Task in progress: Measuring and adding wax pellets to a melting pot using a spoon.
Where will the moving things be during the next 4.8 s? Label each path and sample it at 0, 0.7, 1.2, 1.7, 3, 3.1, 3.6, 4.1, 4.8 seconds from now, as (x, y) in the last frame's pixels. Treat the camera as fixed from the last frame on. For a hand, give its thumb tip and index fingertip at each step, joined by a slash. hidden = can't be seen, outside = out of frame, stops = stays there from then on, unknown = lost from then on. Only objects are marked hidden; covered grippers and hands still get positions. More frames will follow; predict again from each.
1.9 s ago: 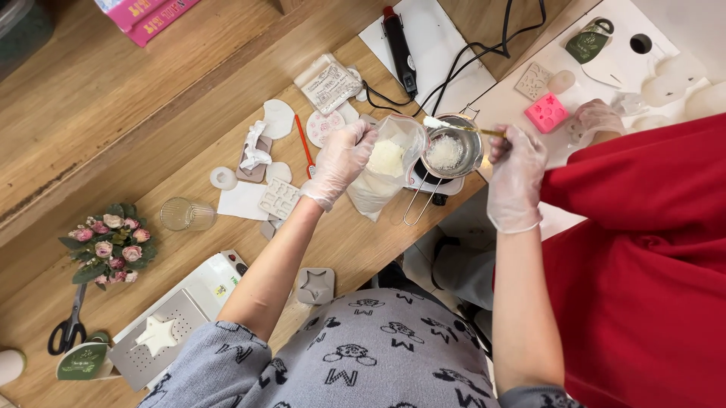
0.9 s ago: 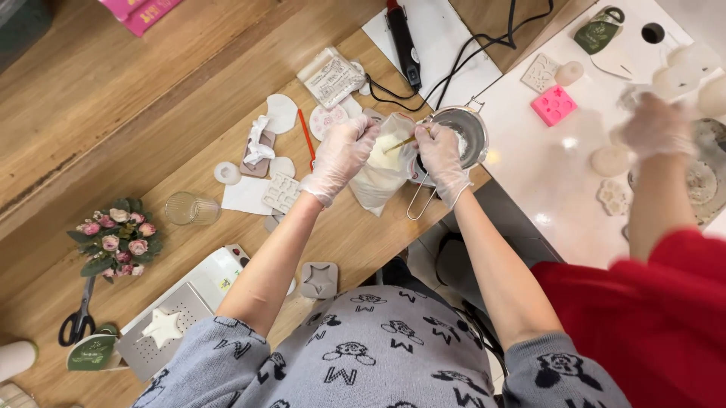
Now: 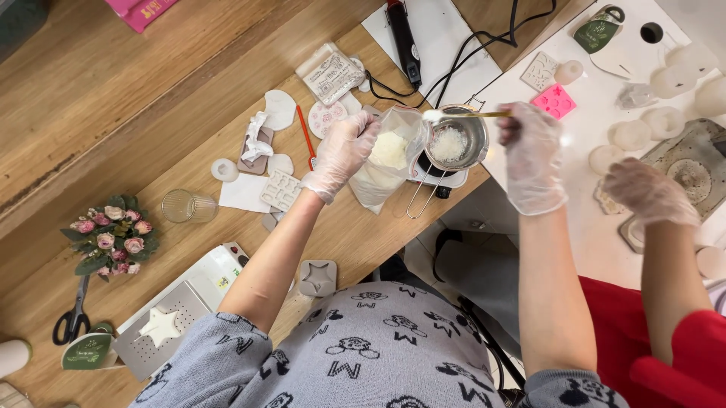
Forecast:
small gold spoon: (468, 114) (427, 140) (411, 143) (488, 119) (402, 138) (390, 145) (408, 141) (452, 117) (408, 138)
right hand: (512, 105)/(502, 108) (449, 127)/(443, 129) (440, 131)/(431, 131) (525, 118)/(516, 117) (419, 124)/(414, 130) (406, 128)/(401, 136) (436, 128)/(429, 129) (495, 106)/(486, 107) (425, 125)/(419, 128)

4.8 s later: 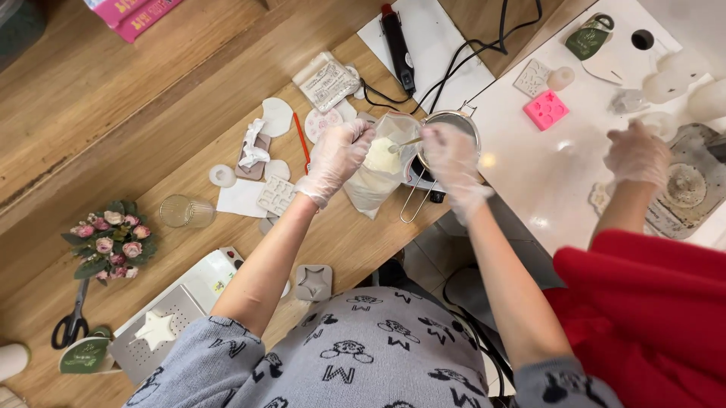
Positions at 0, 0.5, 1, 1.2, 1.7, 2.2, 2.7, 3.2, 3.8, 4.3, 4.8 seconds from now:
small gold spoon: (408, 142) (408, 147) (472, 125) (469, 145) (399, 149) (415, 140) (467, 148) (465, 146) (460, 158) (458, 160) (454, 137)
left hand: (370, 135)/(374, 136) (370, 136)/(373, 138) (371, 137)/(375, 138) (372, 137)/(376, 137) (369, 138)/(373, 138) (368, 137)/(373, 138) (369, 137)/(373, 137) (369, 141)/(372, 143) (371, 143)/(372, 144) (368, 135)/(370, 137) (356, 140)/(354, 143)
right hand: (425, 129)/(419, 132) (430, 135)/(423, 136) (511, 120)/(502, 121) (498, 142)/(489, 138) (414, 135)/(410, 138) (447, 126)/(437, 127) (490, 154)/(482, 150) (479, 153)/(474, 151) (474, 165)/(469, 162) (476, 154)/(472, 154) (470, 148)/(461, 145)

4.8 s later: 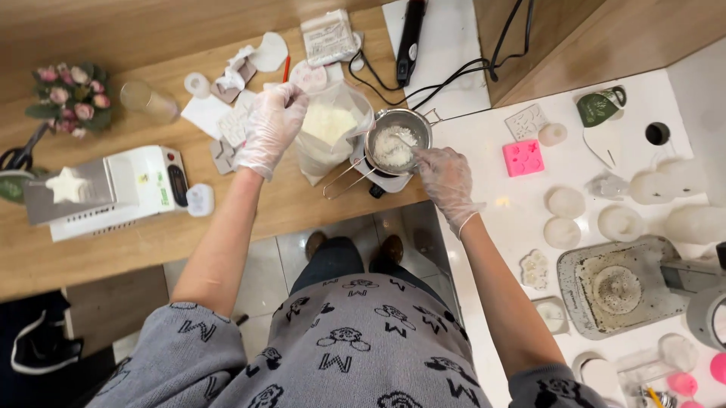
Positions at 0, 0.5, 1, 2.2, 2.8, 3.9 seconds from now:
small gold spoon: (410, 145) (409, 145) (411, 166) (356, 123) (414, 161) (347, 125)
right hand: (420, 163)/(414, 157) (420, 155)/(415, 152) (422, 167)/(420, 165) (392, 118)/(383, 116) (424, 175)/(421, 167) (367, 120)/(359, 115)

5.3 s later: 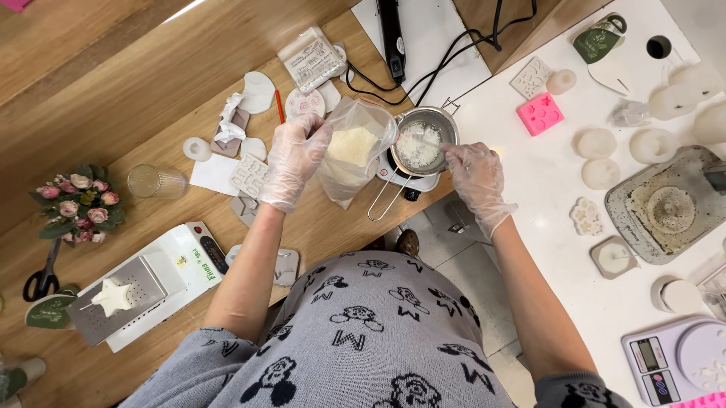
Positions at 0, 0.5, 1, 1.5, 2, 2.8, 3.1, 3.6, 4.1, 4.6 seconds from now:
clear plastic bag of wax pellets: (353, 150) (353, 151) (353, 151) (351, 150) (343, 151) (342, 151) (337, 152) (328, 154) stops
small gold spoon: (434, 145) (430, 147) (424, 162) (431, 148) (446, 143) (446, 156) (446, 156) (446, 156) (446, 156) (429, 145)
left hand: (332, 129)/(327, 136) (331, 131)/(328, 137) (332, 131)/(328, 136) (326, 128)/(324, 133) (314, 130)/(312, 133) (306, 131)/(306, 135) (299, 133)/(299, 137) (290, 131)/(291, 135) (295, 132)/(295, 137) (296, 134)/(296, 140)
right hand: (451, 151)/(443, 149) (447, 149)/(438, 148) (441, 165)/(435, 163) (448, 157)/(442, 154) (467, 149)/(477, 130) (432, 184)/(441, 172) (437, 187)/(443, 178) (391, 206)/(389, 193) (412, 197)/(421, 193) (438, 150)/(442, 139)

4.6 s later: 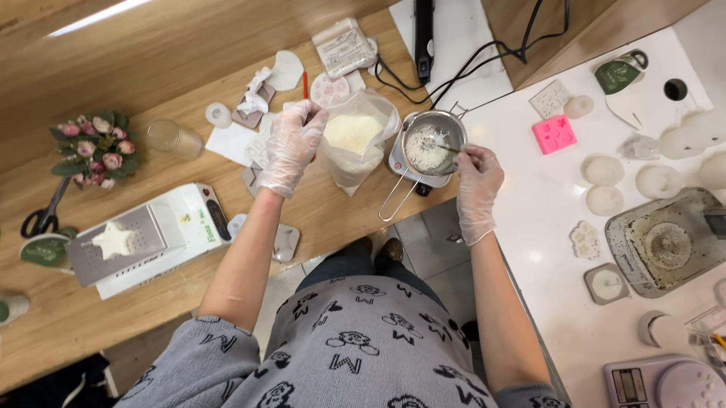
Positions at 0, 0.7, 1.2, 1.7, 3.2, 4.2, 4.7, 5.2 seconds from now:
clear plastic bag of wax pellets: (356, 139) (349, 135) (340, 141) stops
small gold spoon: (449, 148) (447, 147) (370, 134) (385, 129) (378, 135) (445, 150) (372, 133) (386, 130)
right hand: (460, 152)/(465, 143) (455, 156)/(450, 148) (385, 125)/(376, 122) (416, 120)/(408, 115) (398, 127)/(390, 122) (464, 158)/(457, 147) (390, 127)/(381, 122) (418, 122)/(410, 117)

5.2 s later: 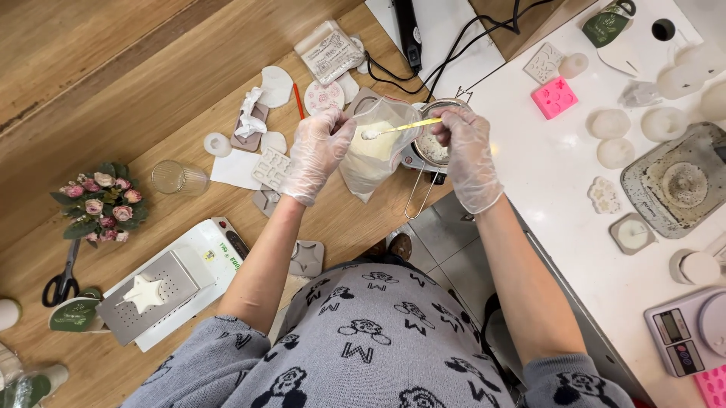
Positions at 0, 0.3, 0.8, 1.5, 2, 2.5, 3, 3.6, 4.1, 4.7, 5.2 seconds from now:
small gold spoon: (406, 126) (444, 106) (468, 146) (445, 147) (468, 134) (466, 141) (452, 148) (467, 143) (470, 124) (376, 137) (403, 131)
right hand: (443, 112)/(434, 109) (496, 98)/(487, 94) (489, 154)/(479, 146) (470, 157)/(461, 148) (487, 138)/(479, 130) (489, 154)/(479, 145) (475, 160)/(467, 152) (484, 157)/(479, 152) (498, 140)/(492, 130) (397, 127)/(390, 124) (438, 121)/(431, 115)

